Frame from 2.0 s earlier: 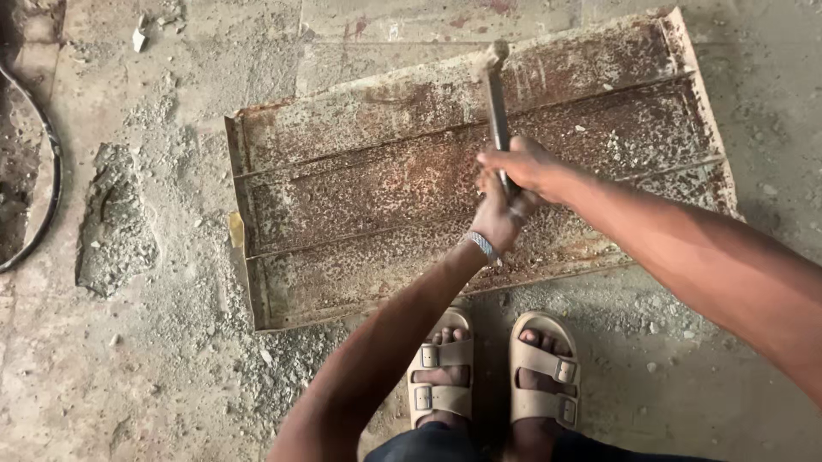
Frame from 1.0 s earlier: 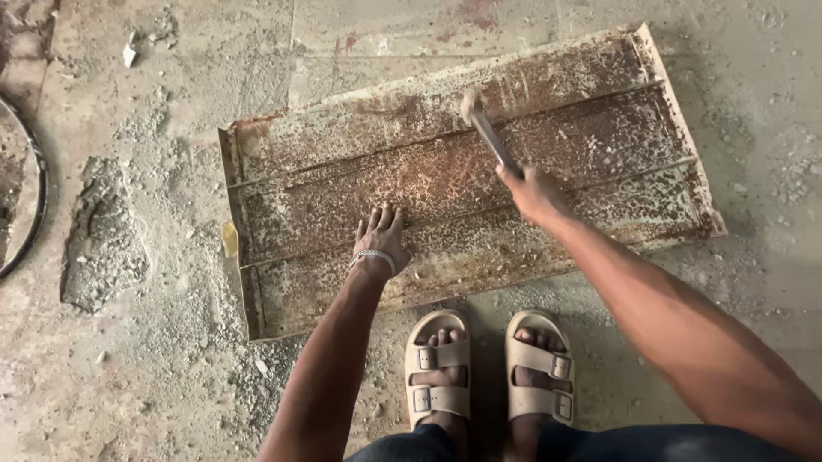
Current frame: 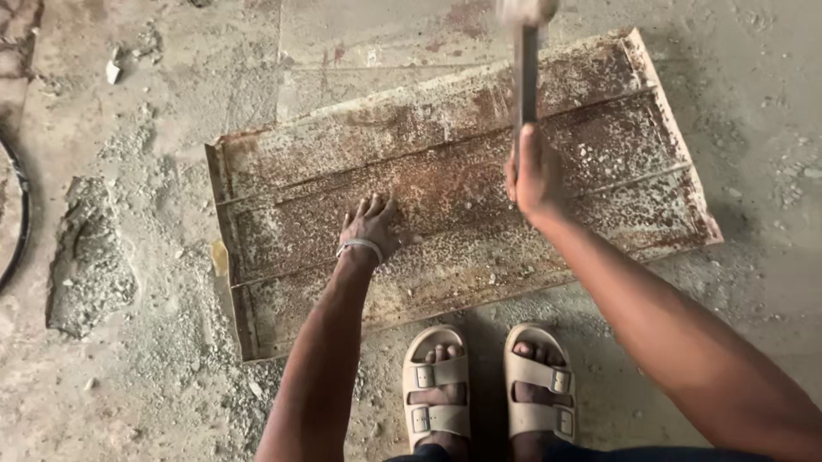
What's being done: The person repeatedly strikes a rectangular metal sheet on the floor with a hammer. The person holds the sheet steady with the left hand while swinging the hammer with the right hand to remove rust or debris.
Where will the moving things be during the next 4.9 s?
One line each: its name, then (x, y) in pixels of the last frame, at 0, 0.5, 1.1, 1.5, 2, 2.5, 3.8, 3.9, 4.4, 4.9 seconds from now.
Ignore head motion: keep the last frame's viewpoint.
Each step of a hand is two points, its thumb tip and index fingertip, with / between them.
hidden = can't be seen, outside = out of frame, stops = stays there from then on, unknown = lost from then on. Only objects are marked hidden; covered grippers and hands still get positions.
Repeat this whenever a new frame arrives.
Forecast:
metal-handled hammer: (527, 83) (557, 61) (534, 123) (571, 114) (700, 34) (640, 80) (670, 121) (706, 80) (678, 128) (737, 96)
left hand: (422, 241)/(395, 190) (420, 245)/(395, 197) (415, 246)/(399, 211) (419, 241)/(405, 210) (416, 245)/(405, 213) (418, 243)/(407, 211) (410, 247)/(404, 218) stops
right hand: (528, 131)/(514, 160) (568, 97)/(554, 133) (553, 153)/(561, 188) (572, 141)/(572, 160) (695, 65)/(654, 95) (649, 122)/(630, 153) (657, 147)/(663, 172) (691, 119)/(683, 149) (668, 156)/(663, 183) (716, 115)/(721, 107)

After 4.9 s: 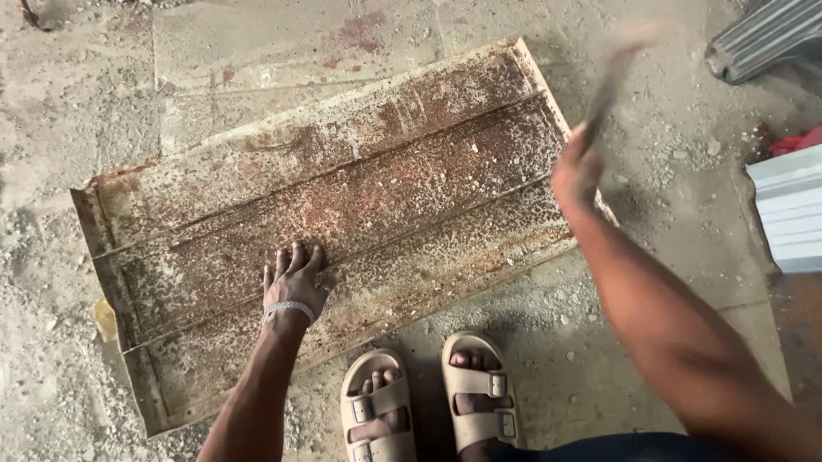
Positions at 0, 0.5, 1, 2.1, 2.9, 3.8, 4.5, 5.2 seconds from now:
metal-handled hammer: (606, 96) (641, 45) (545, 112) (474, 136) (425, 183) (390, 164) (368, 176) (326, 238)
left hand: (339, 275)/(319, 246) (337, 275)/(320, 245) (337, 281)/(320, 247) (333, 282)/(317, 245) (332, 286)/(316, 247) (333, 285)/(315, 245) (334, 284)/(313, 246) (298, 302)/(253, 263)
right hand: (591, 116)/(596, 107) (620, 87)/(597, 110) (551, 143)/(544, 176) (473, 168)/(480, 200) (442, 212)/(451, 240) (415, 206)/(433, 235) (393, 210)/(414, 234) (358, 258)/(380, 263)

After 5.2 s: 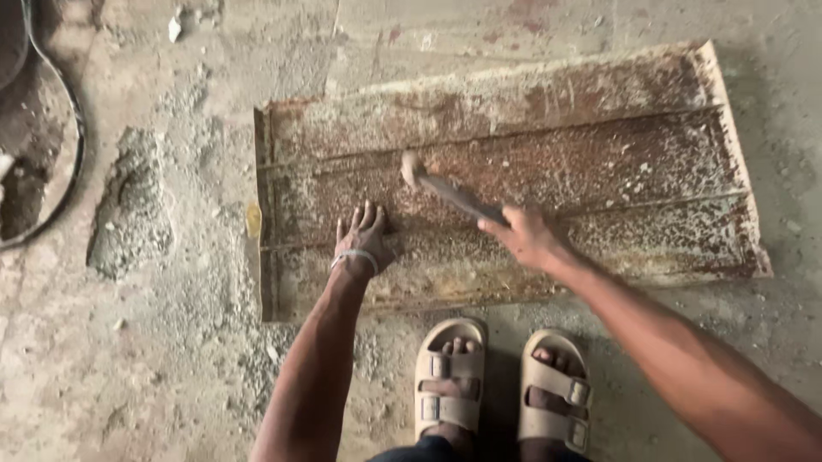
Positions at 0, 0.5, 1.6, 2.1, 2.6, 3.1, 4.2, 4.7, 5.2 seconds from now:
metal-handled hammer: (456, 196) (468, 184) (518, 65) (528, 139) (547, 137) (713, 45) (610, 153) (625, 95) (767, 52)
left hand: (409, 249)/(379, 204) (406, 246)/(379, 201) (405, 244)/(378, 197) (439, 241)/(426, 194) (451, 245)/(426, 193) (452, 244)/(427, 190) (467, 241)/(429, 195) (465, 248)/(433, 197) (466, 243)/(436, 193)
right hand: (482, 222)/(498, 235) (491, 212)/(511, 216) (526, 125)/(521, 150) (537, 179)/(547, 211) (553, 178)/(557, 195) (660, 90)/(647, 111) (608, 198)/(613, 211) (625, 126)/(612, 182) (783, 71)/(710, 104)

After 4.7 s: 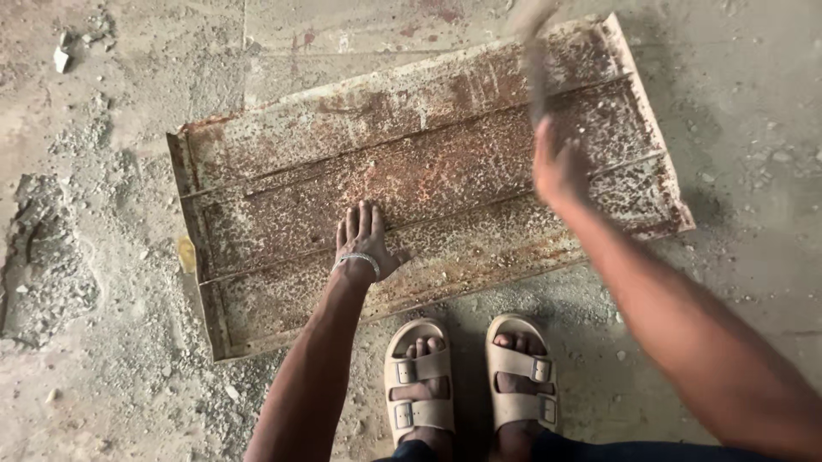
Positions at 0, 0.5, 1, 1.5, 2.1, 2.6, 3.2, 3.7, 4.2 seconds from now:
metal-handled hammer: (537, 83) (650, 31) (578, 84) (554, 141) (690, 53) (730, 19) (620, 81) (629, 109) (802, 10)
left hand: (414, 254)/(374, 207) (415, 249)/(377, 202) (408, 245)/(376, 201) (420, 248)/(396, 217) (416, 253)/(392, 210) (416, 254)/(393, 215) (417, 252)/(389, 210) (411, 258)/(401, 213) (409, 259)/(396, 207)
right hand: (542, 113)/(541, 168) (665, 48)/(611, 85) (597, 121)/(578, 163) (552, 189)/(561, 193) (648, 78)/(656, 67) (696, 49)/(681, 83) (618, 134)/(617, 157) (622, 140)/(630, 166) (736, 58)/(729, 58)

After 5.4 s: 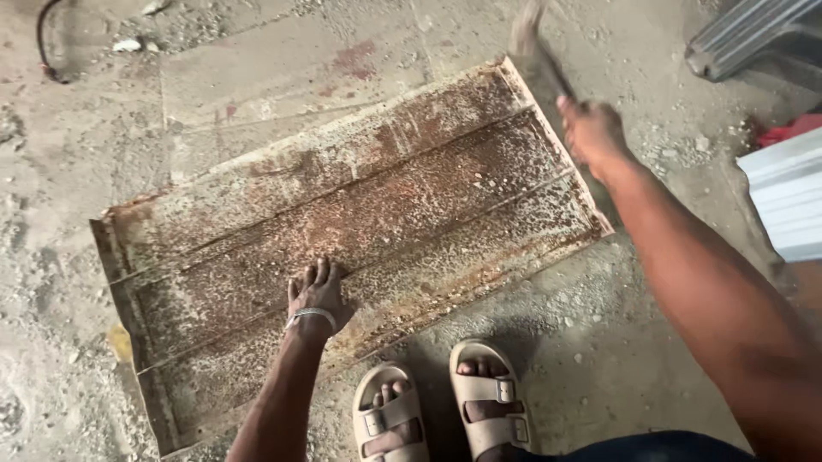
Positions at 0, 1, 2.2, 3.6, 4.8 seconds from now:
metal-handled hammer: (550, 71) (653, 45) (506, 91) (387, 183) (350, 220)
left hand: (359, 302)/(337, 260) (360, 302)/(333, 260) (357, 299)/(332, 261) (322, 298)/(289, 265) (291, 305)/(247, 280)
right hand: (562, 100)/(567, 124) (616, 81)/(605, 96) (517, 143)/(523, 159) (415, 223)/(427, 236) (364, 240)/(388, 252)

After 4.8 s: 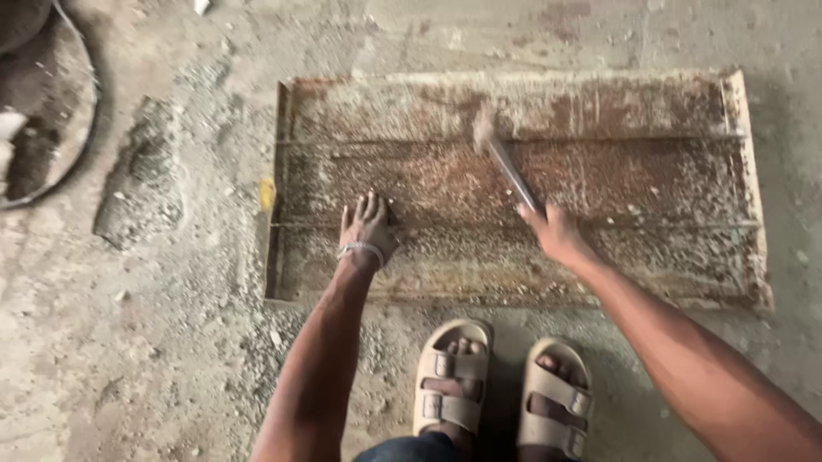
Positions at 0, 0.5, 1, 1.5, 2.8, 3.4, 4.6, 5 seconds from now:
metal-handled hammer: (509, 169) (576, 48) (533, 112) (502, 110) (611, 66) (606, 66) (603, 158) (818, 65)
left hand: (410, 226)/(381, 187) (403, 237)/(384, 191) (396, 225)/(384, 195) (360, 234)/(340, 192) (449, 244)/(426, 188) (443, 224)/(423, 192) (450, 232)/(422, 191) (453, 235)/(425, 191)
right hand: (516, 194)/(529, 216) (556, 87)/(548, 102) (530, 159)/(533, 166) (501, 164)/(510, 195) (557, 118)/(561, 130) (620, 134)/(601, 167) (608, 195)/(599, 230) (798, 103)/(746, 133)

